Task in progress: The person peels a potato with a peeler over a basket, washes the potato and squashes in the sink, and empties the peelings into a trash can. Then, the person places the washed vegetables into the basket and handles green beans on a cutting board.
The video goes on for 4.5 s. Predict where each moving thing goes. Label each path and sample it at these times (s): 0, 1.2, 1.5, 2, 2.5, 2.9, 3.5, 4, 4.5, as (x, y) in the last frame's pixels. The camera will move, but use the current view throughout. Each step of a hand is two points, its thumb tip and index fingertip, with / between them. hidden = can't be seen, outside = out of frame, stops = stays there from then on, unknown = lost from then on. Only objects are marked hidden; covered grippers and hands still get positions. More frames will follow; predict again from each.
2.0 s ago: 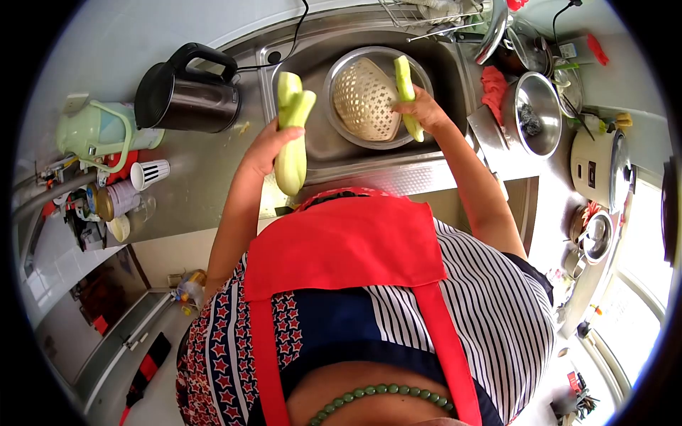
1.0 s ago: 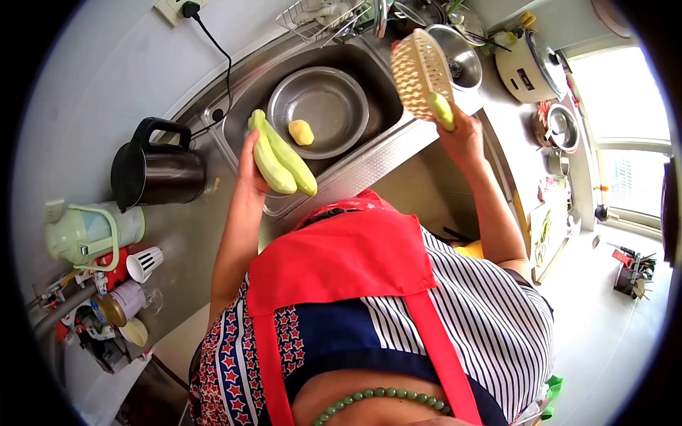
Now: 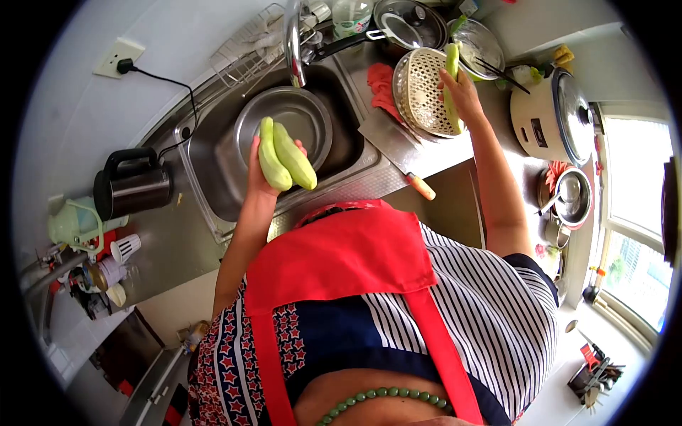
pair of peeled pale green squashes: (282, 155) (298, 133) (296, 103) (294, 96) (314, 117) (313, 103) (311, 98) (307, 106) (319, 117)
thin pale green squash piece: (452, 85) (427, 85) stops
peeled yellow potato: (263, 154) (263, 154) (263, 154) (263, 154) (263, 154) (263, 154) (263, 154) (261, 145) (295, 131)
chrome faucet handle: (311, 50) (299, 62) (299, 56) (299, 56) (299, 56) (299, 56) (302, 67) hidden hidden
left hand: (256, 135)/(293, 132) (280, 113)/(304, 108) (293, 88)/(313, 89) (314, 103)/(302, 93) (299, 94)/(296, 92) (314, 100)/(311, 92) (303, 75)/(306, 64) (277, 152)/(274, 139) (297, 125)/(299, 118)
right hand: (440, 73)/(443, 75) (301, 62)/(293, 71) (291, 117)/(296, 96) (304, 79)/(292, 88) (315, 93)/(301, 95) (330, 85)/(312, 87) (321, 78)/(299, 79) (323, 86)/(299, 94) (330, 90)/(315, 95)

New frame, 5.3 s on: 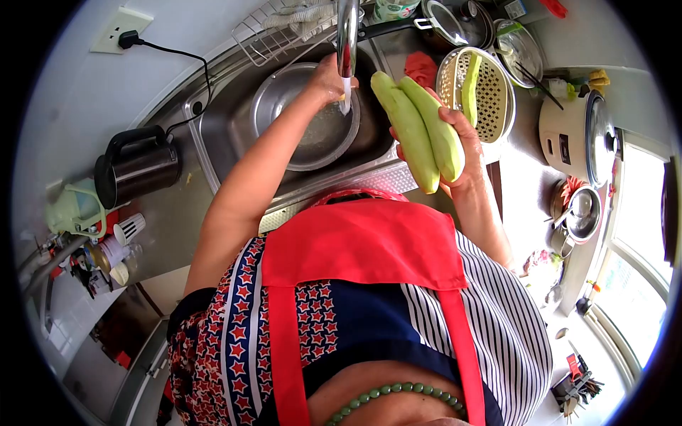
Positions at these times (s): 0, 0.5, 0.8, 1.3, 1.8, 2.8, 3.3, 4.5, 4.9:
pair of peeled pale green squashes: (420, 130) (418, 125) (447, 120) (503, 101) (491, 76) (489, 94) stops
peeled yellow potato: (343, 89) (349, 69) (352, 83) (491, 112) (473, 106) (458, 111) stops
left hand: (356, 87)/(345, 58) (360, 78)/(350, 62) (369, 87)/(353, 62) (508, 112)/(498, 89) (482, 119)/(481, 75) (470, 268)/(490, 262) (523, 312)/(532, 309) (539, 287)/(539, 284) (541, 299)/(542, 296)
right hand: (445, 111)/(420, 89) (446, 105)/(417, 83) (486, 110)/(458, 80) (503, 133)/(526, 93) (481, 112)/(502, 84) (484, 268)/(487, 260) (533, 308)/(532, 305) (541, 289)/(538, 288) (545, 291)/(542, 289)

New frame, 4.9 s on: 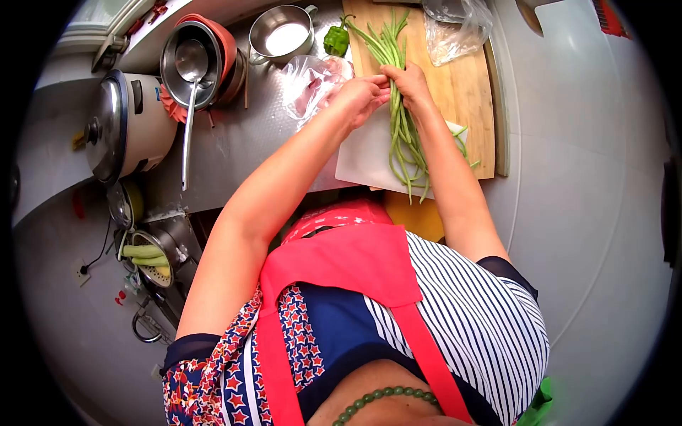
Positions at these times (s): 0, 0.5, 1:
bunch of long green beans: (399, 104) (330, 139) (181, 300)
left hand: (383, 92)/(391, 79) (311, 174)/(351, 115) (182, 332)/(185, 324)
right hand: (384, 67)/(386, 68) (330, 178)/(314, 163) (198, 329)/(206, 311)

